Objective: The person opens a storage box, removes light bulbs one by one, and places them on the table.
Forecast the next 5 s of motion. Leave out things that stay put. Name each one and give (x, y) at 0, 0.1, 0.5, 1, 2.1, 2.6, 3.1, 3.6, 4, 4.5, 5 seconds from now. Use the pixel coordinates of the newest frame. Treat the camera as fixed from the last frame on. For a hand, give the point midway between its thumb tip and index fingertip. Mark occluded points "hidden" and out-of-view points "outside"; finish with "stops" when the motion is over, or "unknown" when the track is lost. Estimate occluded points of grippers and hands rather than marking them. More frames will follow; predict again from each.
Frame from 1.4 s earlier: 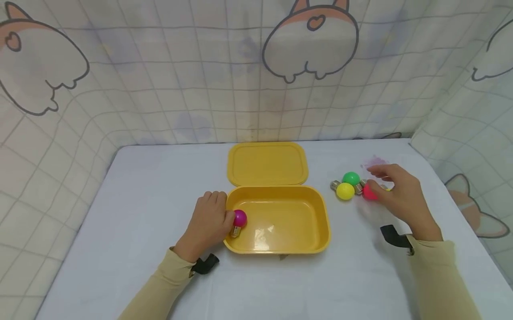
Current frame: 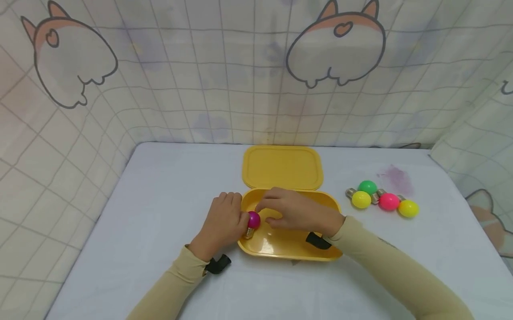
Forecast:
purple light bulb: (252, 222) (252, 222) (253, 226) (255, 221) (274, 224) (281, 222) (287, 221) (305, 212) (326, 201) (348, 199) (359, 205)
right hand: (262, 216) (260, 218) (254, 225) (253, 222) (269, 225) (274, 224) (280, 222) (297, 213) (320, 202) (342, 198) (351, 204)

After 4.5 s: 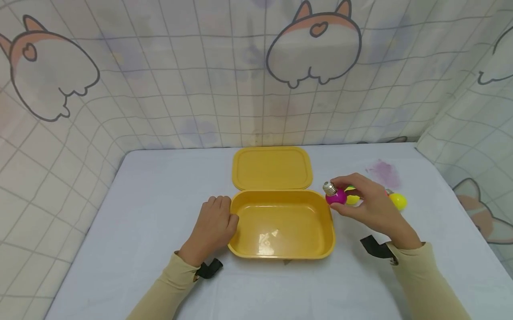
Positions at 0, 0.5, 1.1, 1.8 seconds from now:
purple light bulb: (335, 196) (347, 202) (352, 210) (352, 212)
right hand: (328, 195) (338, 201) (343, 209) (343, 210)

